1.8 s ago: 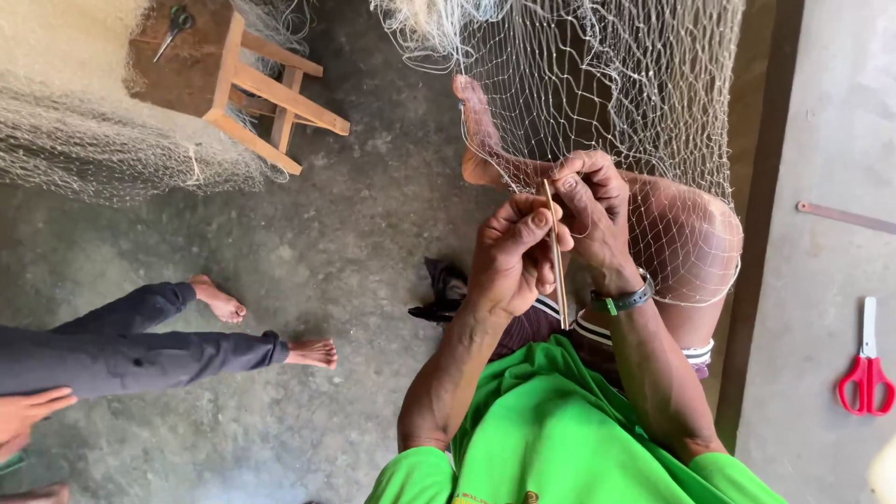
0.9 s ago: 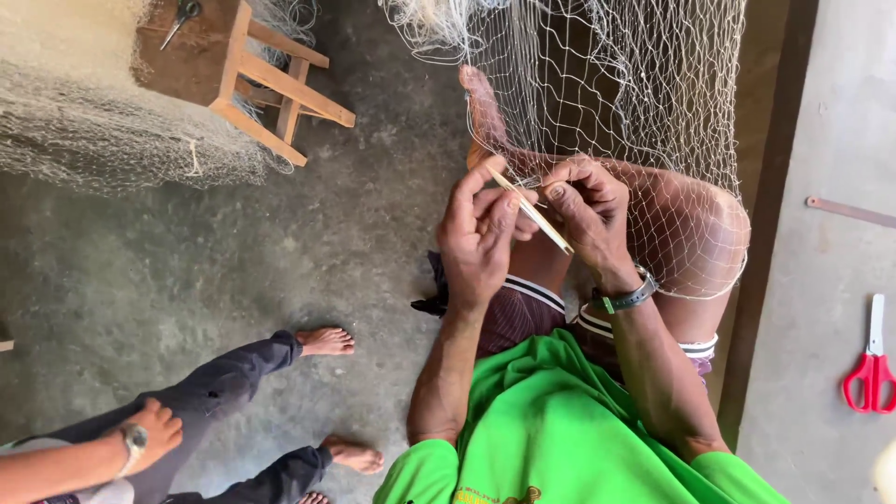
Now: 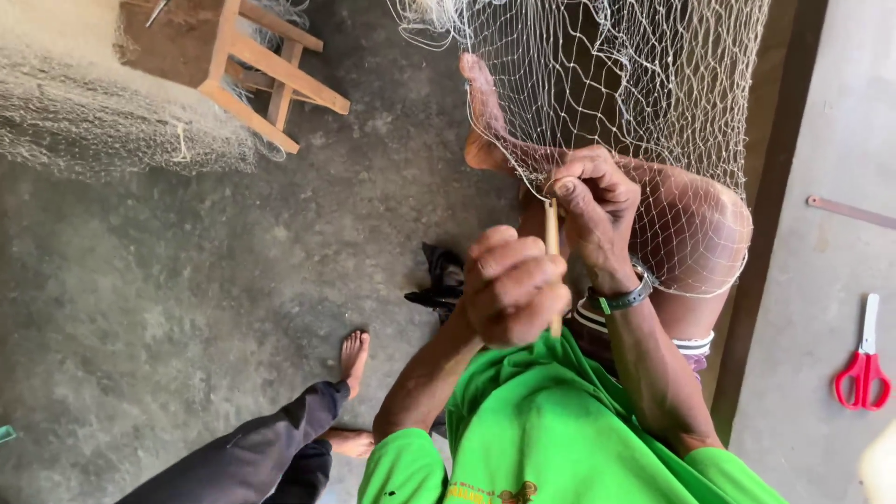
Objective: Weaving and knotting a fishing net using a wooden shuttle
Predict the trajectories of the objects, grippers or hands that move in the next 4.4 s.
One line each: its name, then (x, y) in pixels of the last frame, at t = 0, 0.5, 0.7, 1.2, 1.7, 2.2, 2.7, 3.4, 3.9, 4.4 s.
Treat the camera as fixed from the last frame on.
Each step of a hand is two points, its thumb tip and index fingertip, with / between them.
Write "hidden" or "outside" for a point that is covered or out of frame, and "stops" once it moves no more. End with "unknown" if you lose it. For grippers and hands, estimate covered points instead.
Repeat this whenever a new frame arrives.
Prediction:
wooden netting shuttle: (553, 263) (453, 213) (439, 208) (446, 177) (449, 139) (695, 277) (521, 132) (541, 161) (563, 164) (559, 185)
left hand: (555, 303)/(556, 303) (424, 223)/(440, 204) (417, 216)/(431, 199) (449, 192)/(451, 181) (446, 147)/(442, 148) (686, 261)/(665, 270) (509, 135)/(517, 128) (535, 155)/(542, 153) (552, 166)/(563, 153) (568, 209)/(567, 203)
right hand: (558, 182)/(550, 184) (572, 178)/(562, 182) (573, 183)/(566, 187) (601, 161)/(598, 161) (587, 158)/(579, 163) (567, 189)/(573, 178) (603, 142)/(586, 173) (591, 145)/(578, 180) (564, 142)/(561, 172) (575, 143)/(560, 173)

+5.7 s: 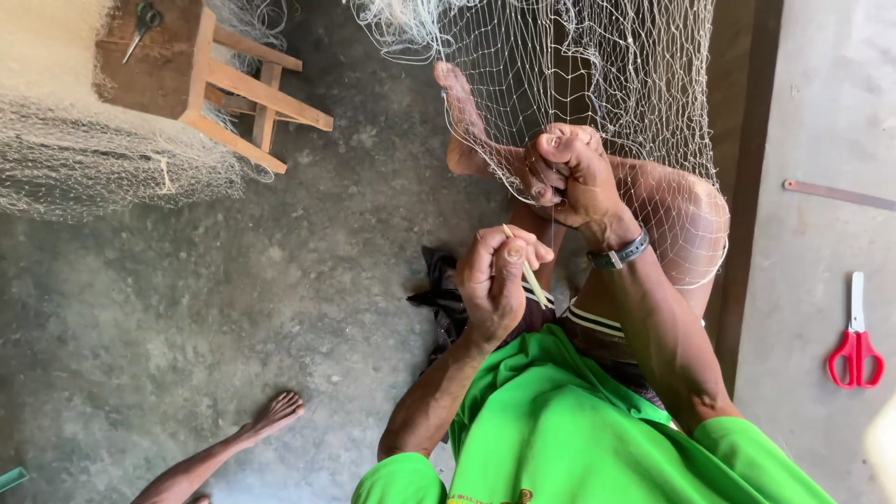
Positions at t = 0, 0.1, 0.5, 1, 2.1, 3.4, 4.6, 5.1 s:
wooden netting shuttle: (528, 269) (533, 269) (472, 215) (499, 180) (536, 194) (581, 269) (538, 196) (503, 172)
left hand: (513, 242)/(531, 241) (517, 243)/(534, 242) (459, 212)/(484, 197) (484, 196)/(507, 171) (515, 204)/(524, 188) (571, 270)/(577, 253) (521, 205)/(523, 192) (497, 187)/(496, 177)
right hand: (538, 140)/(561, 167) (538, 140)/(562, 165) (581, 147)/(582, 154) (545, 191)/(569, 166) (580, 173)/(578, 170) (537, 192)/(540, 172) (548, 181)/(551, 178) (529, 182)/(530, 185)

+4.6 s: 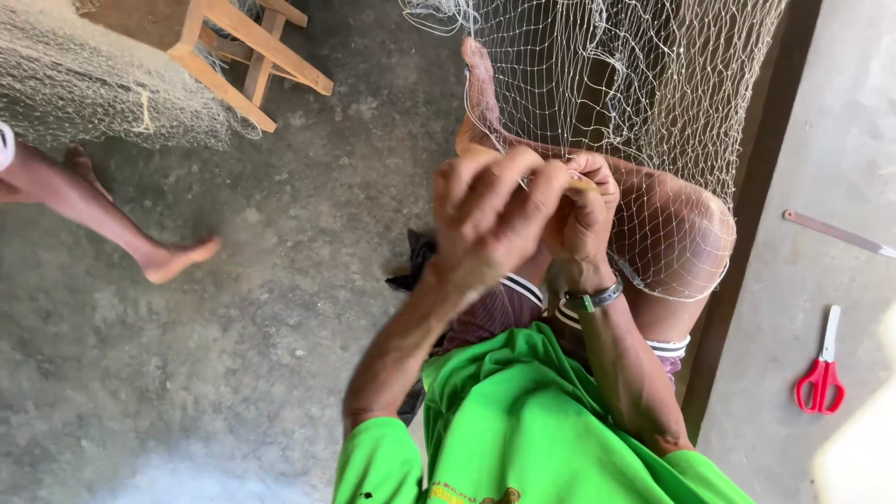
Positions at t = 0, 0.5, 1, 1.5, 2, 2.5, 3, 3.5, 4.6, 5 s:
wooden netting shuttle: (577, 181) (545, 149) (447, 180) (438, 179) (561, 228) (562, 78) (502, 104) (534, 163) (516, 306) (534, 306)
left hand: (557, 188)/(561, 173) (537, 164)/(537, 154) (451, 194)/(451, 172) (460, 174)/(429, 180) (533, 241)/(569, 222) (582, 80)/(591, 80) (520, 118)/(517, 109) (538, 181)/(550, 172) (513, 319)/(520, 315) (527, 320)/(537, 319)
right hand: (567, 174)/(570, 172) (551, 171)/(551, 174) (567, 162)/(561, 159) (561, 164)/(553, 164) (554, 157)/(551, 166) (558, 164)/(569, 174) (549, 172)/(553, 168) (540, 174)/(544, 175) (544, 184)/(547, 180) (550, 174)/(553, 173)

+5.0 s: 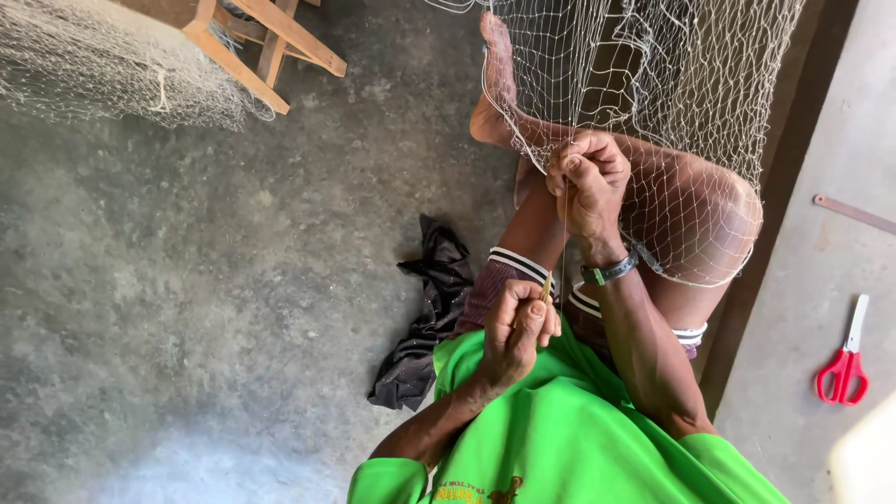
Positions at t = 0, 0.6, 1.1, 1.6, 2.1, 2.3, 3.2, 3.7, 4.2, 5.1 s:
wooden netting shuttle: (546, 291) (526, 110) (555, 135) (552, 139) (555, 145) (554, 146) (553, 151) (613, 268) (540, 257) (542, 258)
left hand: (538, 306)/(548, 304) (505, 128)/(518, 117) (546, 131)/(541, 131) (545, 132)/(545, 136) (559, 152)/(553, 138) (593, 175)/(596, 150) (554, 158)/(548, 152) (614, 261)/(629, 271) (543, 264)/(553, 263) (541, 262)/(556, 264)
right hand: (565, 158)/(569, 156) (602, 144)/(578, 156) (615, 141)/(586, 157) (617, 142)/(588, 157) (606, 144)/(581, 163) (599, 146)/(583, 158) (601, 144)/(581, 166) (604, 151)/(579, 159) (584, 171)/(576, 156) (608, 156)/(610, 152)

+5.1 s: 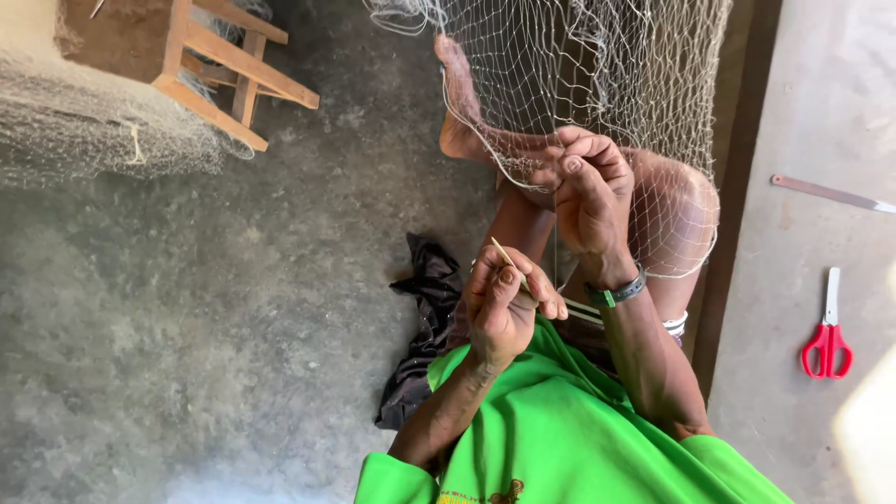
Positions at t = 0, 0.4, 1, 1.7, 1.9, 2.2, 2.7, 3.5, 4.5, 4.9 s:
wooden netting shuttle: (512, 266) (567, 274) (596, 310) hidden hidden hidden hidden hidden hidden hidden
white fishing net: (602, 109) (602, 110) (608, 111) (495, 100) (561, 105) (596, 90) (607, 97) stops
thin metal blade: (834, 195) (834, 195) (834, 195) (749, 159) (716, 163) (652, 171) (472, 195) (481, 177) (483, 164) hidden
left hand: (511, 270)/(527, 271) (563, 269)/(577, 268) (588, 307)/(600, 303) (743, 139)/(750, 139) (801, 186)/(812, 193) (880, 228)/(895, 198) (497, 194)/(489, 175) (487, 162)/(494, 154) (504, 184)/(487, 152) (490, 166)/(499, 166)
right hand: (566, 158)/(568, 154) (560, 170)/(564, 156) (565, 162)/(562, 157) (482, 170)/(485, 162) (531, 165)/(531, 163) (536, 178)/(544, 178) (527, 194)/(535, 184) (511, 156)/(525, 141) (526, 145)/(531, 137) (522, 152)/(528, 145)

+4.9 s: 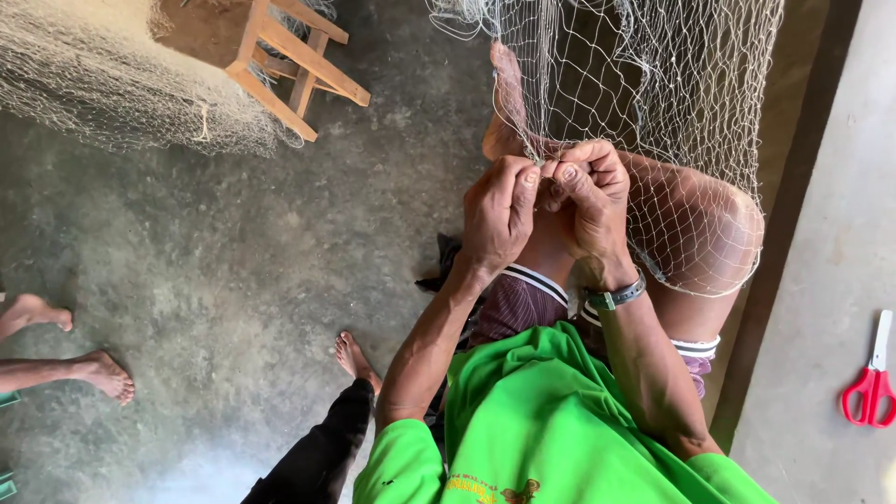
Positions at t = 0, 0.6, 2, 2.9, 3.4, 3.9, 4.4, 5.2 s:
thin metal blade: hidden hidden (586, 154) hidden hidden (565, 153) (587, 162) (592, 152)
left hand: (531, 172)/(539, 173) (526, 167)/(536, 196) (570, 163)/(577, 153) (572, 156)/(568, 183) (558, 177)/(550, 207) (556, 166)/(571, 146) (567, 176)/(577, 167) (575, 162)/(574, 165)
right hand: (563, 163)/(569, 157) (560, 165)/(565, 156) (606, 168)/(604, 162) (586, 169)/(604, 143) (591, 166)/(604, 150) (631, 156)/(610, 142) (613, 160)/(606, 157) (611, 159)/(606, 159)

